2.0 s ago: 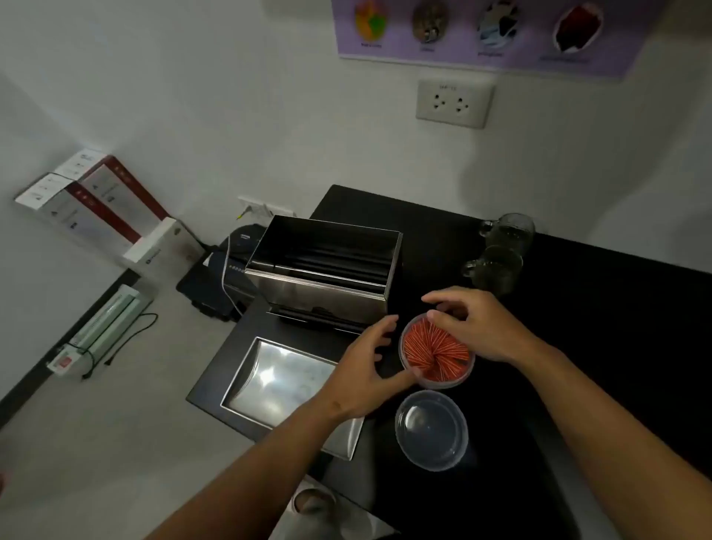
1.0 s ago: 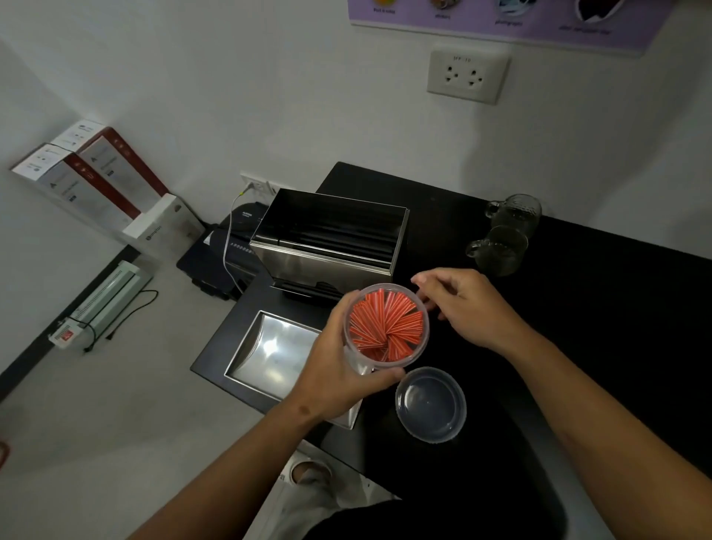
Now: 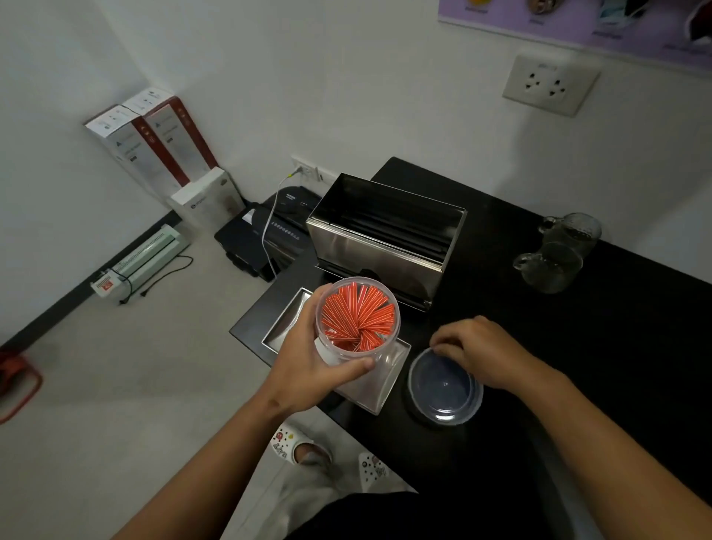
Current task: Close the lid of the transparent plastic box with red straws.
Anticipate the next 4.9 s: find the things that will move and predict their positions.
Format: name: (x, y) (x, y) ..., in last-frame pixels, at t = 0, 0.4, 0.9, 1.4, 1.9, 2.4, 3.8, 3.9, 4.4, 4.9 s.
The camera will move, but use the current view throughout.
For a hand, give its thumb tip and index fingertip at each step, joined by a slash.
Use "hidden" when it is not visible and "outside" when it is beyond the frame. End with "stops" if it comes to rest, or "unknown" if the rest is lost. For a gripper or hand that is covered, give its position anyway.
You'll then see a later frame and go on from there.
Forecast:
clear plastic tub of red straws: (356, 326) (343, 313) (341, 313) (342, 322) (341, 307) (350, 288) (359, 253) (359, 255) (359, 258) (365, 258)
round clear plastic lid: (445, 385) (410, 309) (363, 275) (347, 283) (336, 264) (326, 237) (309, 205) (308, 207) (304, 205) (306, 211)
left hand: (375, 357)/(344, 282) (353, 346)/(330, 268) (354, 314)/(347, 262) (330, 290)/(347, 272) (317, 264)/(333, 244) (311, 253)/(313, 223) (341, 226)/(335, 175) (341, 229)/(335, 177) (347, 210)/(347, 177) (355, 234)/(354, 177)
right hand: (434, 347)/(428, 347) (415, 287)/(411, 264) (377, 304)/(366, 278) (366, 320)/(358, 288) (364, 299)/(378, 242) (343, 309)/(362, 245) (363, 264)/(386, 222) (362, 265)/(379, 226) (356, 271)/(389, 227) (383, 249)/(362, 247)

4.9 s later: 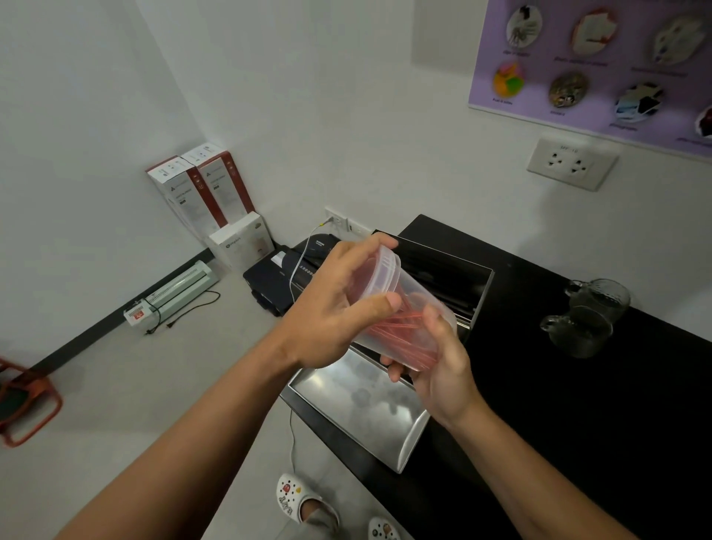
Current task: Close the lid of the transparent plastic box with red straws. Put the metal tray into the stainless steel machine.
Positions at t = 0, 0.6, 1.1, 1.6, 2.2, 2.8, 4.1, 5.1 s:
clear plastic tub of red straws: (403, 314) (400, 303) (398, 301) (398, 297) (415, 329) (482, 377) (535, 396) (535, 396)
round clear plastic lid: (373, 281) (365, 283) (360, 272) (367, 277) (411, 321) (485, 373) (545, 391) (545, 391)
curved stainless steel tray: (362, 402) (362, 402) (362, 402) (362, 402) (362, 402) (362, 402) (362, 402) (351, 389)
left hand: (399, 294)/(398, 243) (378, 263)/(380, 223) (380, 271)/(371, 231) (369, 241)/(389, 244) (377, 298)/(396, 288) (450, 368)/(457, 345) (371, 371)/(376, 353) (301, 384)/(292, 362)
right hand: (420, 307)/(397, 302) (430, 294)/(412, 277) (426, 294)/(398, 289) (436, 285)/(404, 284) (465, 297)/(447, 289) (516, 359)/(508, 341) (449, 356)/(441, 338) (399, 374)/(383, 355)

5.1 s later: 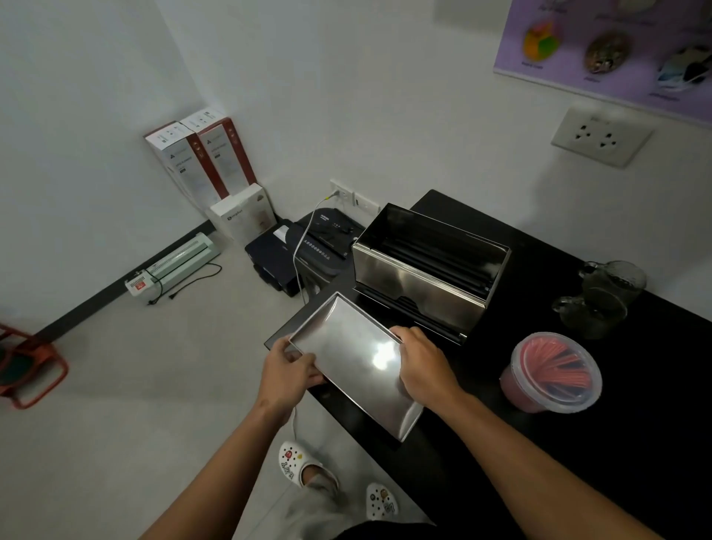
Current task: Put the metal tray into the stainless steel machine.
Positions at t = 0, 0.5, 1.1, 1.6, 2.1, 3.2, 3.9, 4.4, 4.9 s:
curved stainless steel tray: (359, 363) (353, 353) (346, 321) (386, 344) (407, 286) (434, 233) (436, 240) (437, 245) (431, 245)
left hand: (309, 357)/(300, 335) (310, 321)/(306, 289) (299, 291)/(296, 291) (343, 339)/(324, 313) (355, 302)/(344, 258) (404, 228)/(376, 231) (403, 236)/(385, 227) (404, 239)/(387, 221) (433, 275)/(426, 235)
right hand: (408, 350)/(392, 331) (378, 371)/(359, 366) (419, 293)/(384, 310) (439, 312)/(425, 314) (459, 293)/(466, 286) (494, 237)/(501, 252) (492, 250)/(493, 249) (486, 264)/(500, 249) (490, 272)/(507, 248)

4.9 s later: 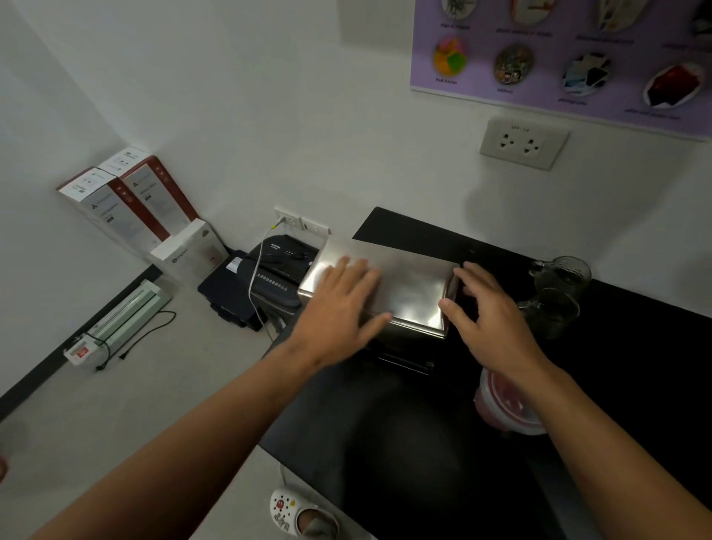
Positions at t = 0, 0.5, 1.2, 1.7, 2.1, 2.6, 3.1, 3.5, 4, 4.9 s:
left hand: (386, 314)/(372, 270) (411, 333)/(415, 305) (412, 331)/(415, 310) (403, 280)/(407, 259) (403, 280)/(408, 262) (307, 270)/(311, 255) (305, 281)/(307, 268) (307, 277)/(309, 262) (313, 280)/(310, 269) (327, 271)/(325, 265)
right hand: (443, 300)/(456, 269) (444, 344)/(440, 320) (445, 347)/(439, 325) (426, 296)/(444, 258) (424, 294)/(440, 262) (368, 269)/(376, 272) (334, 255)/(325, 250) (354, 293)/(356, 270) (418, 321)/(450, 273) (409, 295)/(430, 286)

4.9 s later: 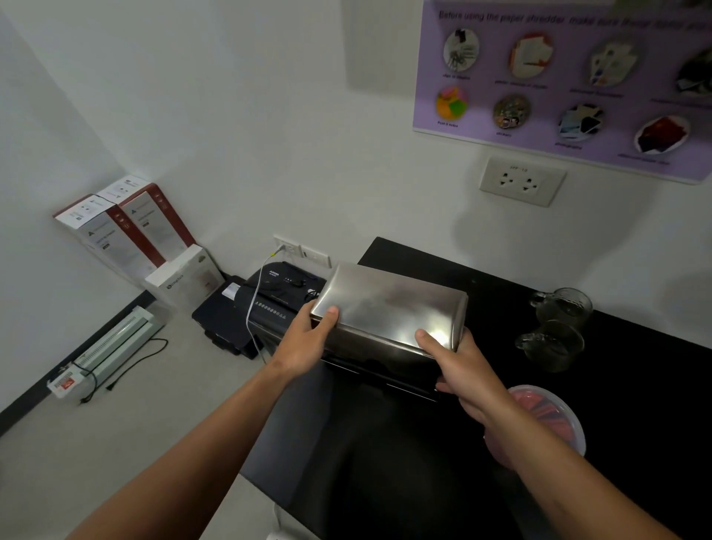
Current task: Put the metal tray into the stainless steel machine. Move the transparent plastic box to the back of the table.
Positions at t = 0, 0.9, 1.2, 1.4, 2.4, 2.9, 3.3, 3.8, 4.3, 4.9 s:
clear plastic tub of red straws: (532, 429) (532, 429) (532, 429) (532, 429) (532, 429) (532, 429) (527, 427) (501, 366) (498, 308) (503, 288)
round clear plastic lid: (541, 424) (541, 424) (541, 424) (541, 424) (541, 424) (541, 424) (534, 419) (509, 353) (504, 292) (509, 271)
curved stainless steel tray: (390, 306) (411, 240) (413, 231) stops
stainless steel straw dispenser: (387, 335) (406, 267) (407, 258) stops
left hand: (334, 306)/(332, 299) (365, 239)/(367, 237) (367, 230)/(370, 228) (368, 226)/(372, 225) (367, 277)/(364, 268) (483, 406)/(476, 371) (525, 440)/(534, 395) (491, 365)/(506, 331) (484, 304)/(482, 281) (500, 281)/(499, 267)
right hand: (417, 331)/(437, 320) (430, 255)/(447, 261) (432, 246)/(453, 254) (433, 243)/(456, 252) (506, 317)/(498, 277) (571, 428)/(554, 360) (548, 466)/(545, 378) (515, 384)/(523, 322) (514, 321)/(519, 280) (520, 299)/(516, 266)

